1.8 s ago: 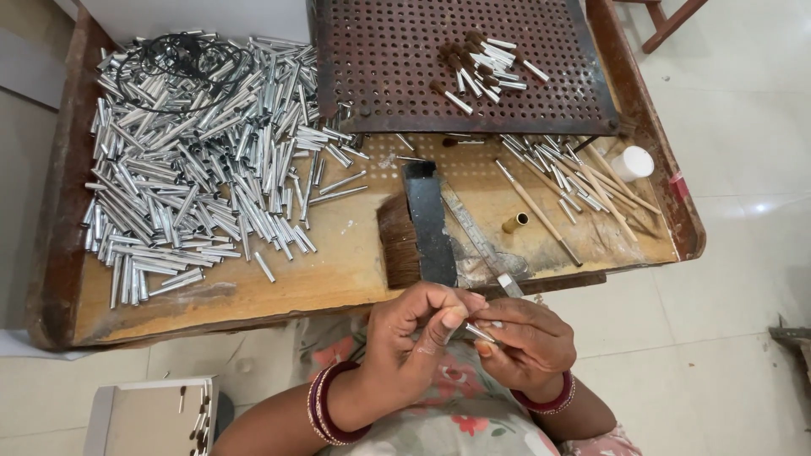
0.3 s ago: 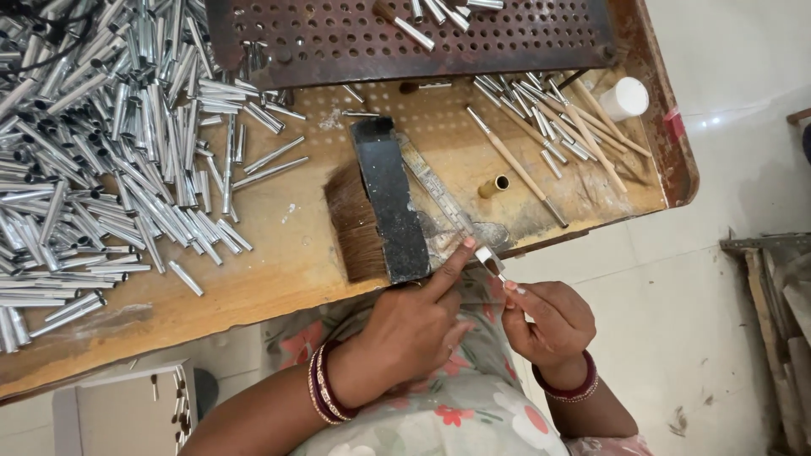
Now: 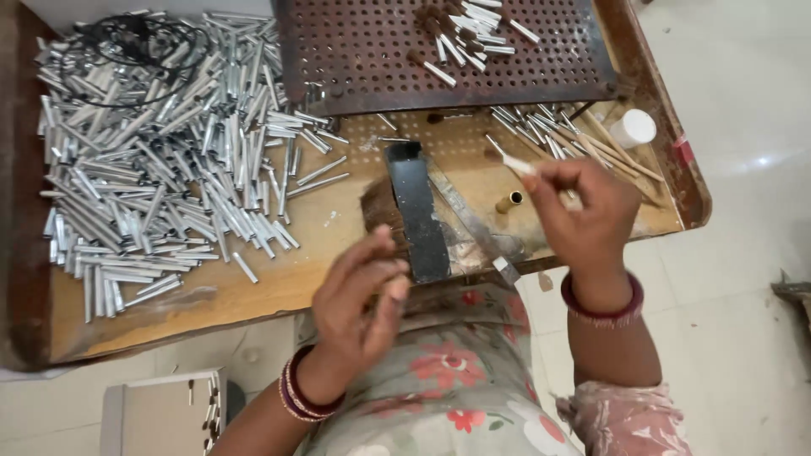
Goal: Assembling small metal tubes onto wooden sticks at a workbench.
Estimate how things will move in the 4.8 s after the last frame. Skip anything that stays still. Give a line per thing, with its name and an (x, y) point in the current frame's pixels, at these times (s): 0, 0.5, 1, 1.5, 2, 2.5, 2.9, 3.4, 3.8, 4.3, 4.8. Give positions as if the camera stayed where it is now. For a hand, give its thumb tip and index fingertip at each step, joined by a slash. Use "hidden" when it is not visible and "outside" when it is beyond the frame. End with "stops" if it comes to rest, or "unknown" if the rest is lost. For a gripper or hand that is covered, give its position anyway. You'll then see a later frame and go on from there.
brass cylinder mould: (508, 203) (508, 203) (508, 203) (508, 203) (508, 203) (508, 203) (513, 204) (510, 199) (518, 204) (521, 224) (519, 223)
small tuft of brown bristles: hidden hidden hidden hidden (440, 289) (523, 223) (517, 199) (516, 195) hidden hidden hidden
left hand: (407, 286)/(403, 269) (400, 292)/(341, 222) (368, 290)/(353, 252) (383, 281)/(378, 265) (433, 297)/(426, 302) (462, 298)/(452, 281) (503, 223)/(520, 148) (503, 226)/(521, 135) (434, 240)/(422, 205) (354, 229)/(333, 216) (351, 228)/(334, 217)
right hand: (536, 178)/(546, 173) (419, 284)/(421, 266) (394, 266)/(405, 266) (407, 260)/(415, 255) (448, 299)/(461, 291) (535, 229)/(531, 223) (525, 195)/(525, 195) (499, 248)/(529, 169) (500, 213)/(516, 199) (498, 218)/(513, 204) (490, 222)/(506, 211)

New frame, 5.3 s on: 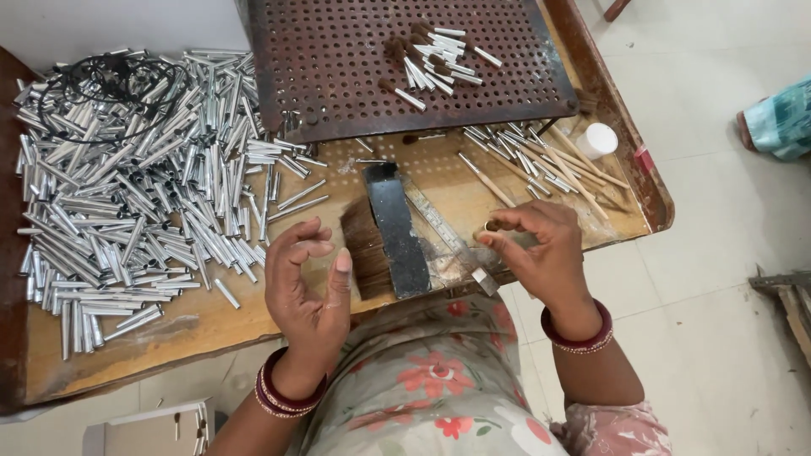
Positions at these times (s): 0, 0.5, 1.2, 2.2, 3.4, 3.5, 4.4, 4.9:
small tuft of brown bristles: (492, 225) (499, 239) (481, 289) (491, 283) (466, 306) (464, 306) hidden hidden
left hand: (342, 255)/(325, 248) (413, 273)/(401, 249) (469, 288)/(465, 296) (286, 208)/(289, 193) (432, 307)/(437, 294) (431, 306)/(435, 293) (421, 311)/(426, 301) (429, 322)/(431, 308)
right hand: (479, 236)/(493, 217) (520, 234)/(515, 231) (474, 306)/(481, 275) (518, 275)/(520, 269) (480, 302)/(474, 294) (476, 303)/(471, 295) (466, 323)/(474, 289) (468, 344)/(473, 294)

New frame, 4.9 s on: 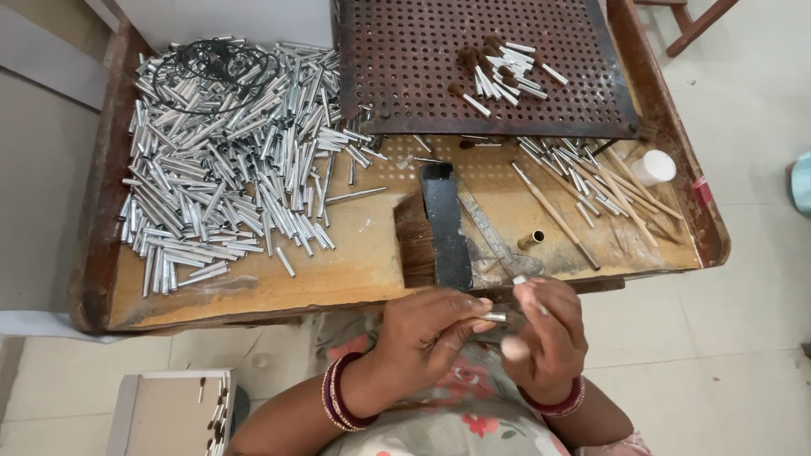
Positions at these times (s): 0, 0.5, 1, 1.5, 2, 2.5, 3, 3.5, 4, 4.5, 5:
wooden stick with metal tip: (555, 215) (555, 215) (558, 203) (501, 286) (563, 229) (542, 219) stops
silver metal tube ferrule: (490, 317) (496, 270) (438, 247) (432, 248) (450, 264) (507, 324) (499, 331) (505, 329) (555, 326) (544, 324) (490, 316)
left hand: (476, 321)/(481, 307) (442, 267)/(451, 256) (437, 259)/(437, 252) (428, 253)/(432, 245) (452, 269)/(448, 272) (495, 315)/(491, 301) (475, 301)/(477, 308) (501, 325)/(496, 321) (511, 365)/(492, 350) (511, 344)/(496, 328) (494, 316)/(498, 310)
right hand: (514, 348)/(525, 300) (512, 287)/(519, 277) (568, 215)/(582, 211) (529, 302)/(540, 298) (566, 254)/(574, 247) (506, 329)/(512, 311) (503, 337)/(509, 323) (497, 340)/(505, 333) (561, 323)/(564, 317) (555, 328)/(550, 319) (503, 343)/(499, 320)

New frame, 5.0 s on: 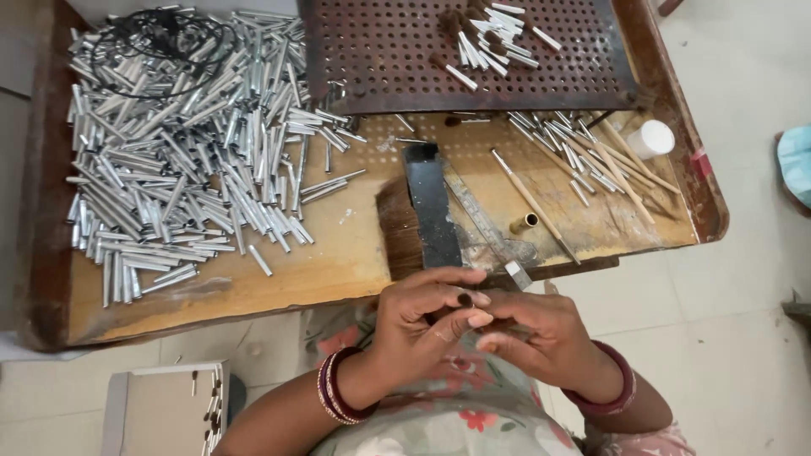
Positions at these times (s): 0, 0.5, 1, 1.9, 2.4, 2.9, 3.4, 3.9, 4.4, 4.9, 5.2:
brass cylinder mould: (523, 224) (523, 224) (523, 224) (523, 224) (523, 224) (523, 224) (521, 235) (525, 225) (532, 228) (540, 244) (532, 235)
silver metal tube ferrule: (471, 305) (492, 170) (515, 20) stops
small tuft of brown bristles: hidden hidden hidden hidden (438, 298) (482, 307) (525, 228) (528, 224) hidden hidden hidden
left hand: (473, 312)/(478, 305) (403, 293)/(380, 206) (398, 301)/(361, 214) (397, 285)/(392, 267) (404, 292)/(392, 270) (473, 312)/(466, 319) (516, 258)/(528, 191) (508, 246)/(530, 177) (390, 269)/(374, 282) (374, 243)/(356, 235) (371, 242)/(355, 233)
right hand: (484, 334)/(480, 310) (485, 113)/(504, 87) (441, 278)/(447, 261) (414, 266)/(422, 265) (457, 297)/(469, 287) (486, 309)/(495, 300) (534, 224)/(535, 222) (508, 272)/(541, 204) (513, 232)/(533, 220) (508, 232)/(531, 228) (505, 236)/(529, 231)

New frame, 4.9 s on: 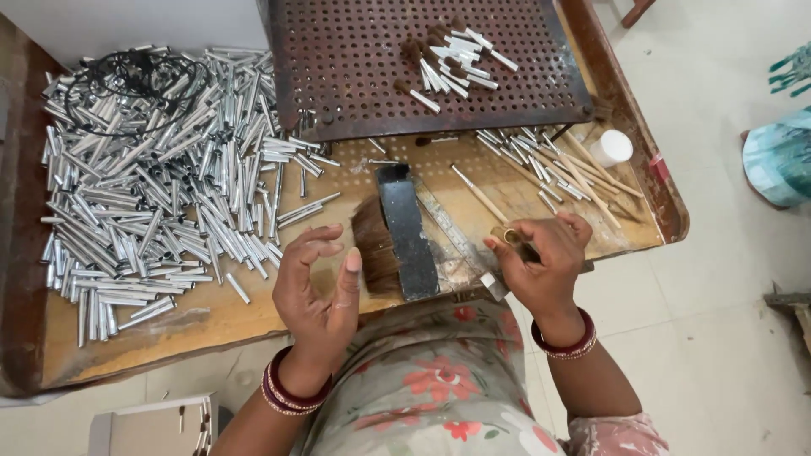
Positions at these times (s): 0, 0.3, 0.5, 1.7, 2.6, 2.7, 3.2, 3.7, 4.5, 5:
brass cylinder mould: (517, 242) (509, 234) (508, 224) (492, 228) stops
silver metal tube ferrule: hidden hidden hidden hidden hidden hidden (478, 317) (465, 298) (455, 298) (459, 306)
left hand: (352, 250)/(334, 243) (350, 249)/(334, 242) (347, 250)/(328, 242) (477, 285)/(471, 293) (290, 177)/(285, 164) (289, 179)/(283, 161) (468, 320)/(477, 306) (454, 298)/(453, 285) (442, 301)/(442, 292) (451, 308)/(448, 299)
right hand: (485, 233)/(507, 227) (483, 236)/(506, 231) (480, 231)/(503, 224) (502, 298)/(496, 273) (526, 266)/(530, 258) (523, 267)/(526, 258) (506, 283)/(501, 276) (500, 296)/(491, 284) (492, 348)/(496, 271) (493, 386)/(499, 278)

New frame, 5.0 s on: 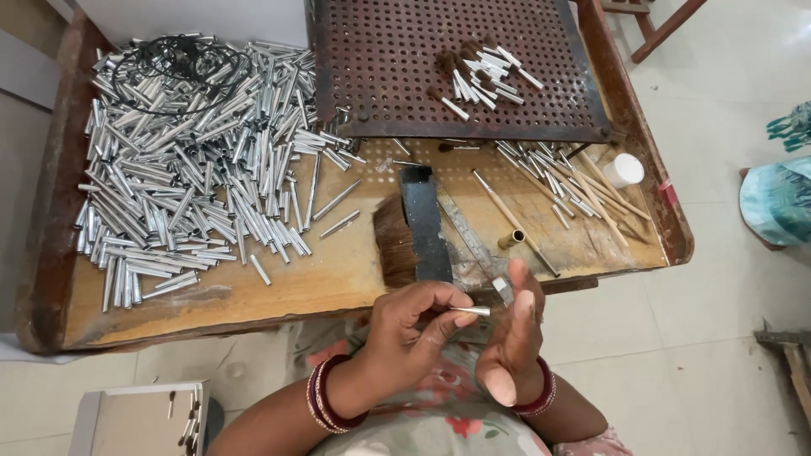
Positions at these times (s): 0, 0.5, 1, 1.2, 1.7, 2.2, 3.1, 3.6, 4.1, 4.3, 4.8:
wooden stick with metal tip: (514, 222) (514, 222) (516, 273) (469, 298) (520, 263) (526, 218) stops
silver metal tube ferrule: (471, 310) (450, 299) (388, 258) (398, 256) (416, 272) (481, 316) (485, 321) (512, 328) (525, 320) (527, 319) (481, 322)
left hand: (463, 312)/(461, 303) (451, 308)/(449, 291) (389, 264)/(394, 254) (396, 264)/(400, 253) (419, 280)/(417, 281) (474, 327)/(469, 306) (471, 322)/(471, 318) (492, 332)/(490, 322) (486, 351)/(470, 335) (489, 348)/(474, 334) (474, 328)/(465, 321)
right hand: (503, 390)/(514, 284) (493, 292)/(496, 282) (532, 276)/(543, 268) (502, 306)/(509, 302) (529, 270)/(534, 263) (473, 330)/(479, 313) (474, 329)/(485, 324) (505, 334)/(519, 325) (534, 327)/(531, 319) (535, 326)/(531, 317) (474, 351)/(476, 328)

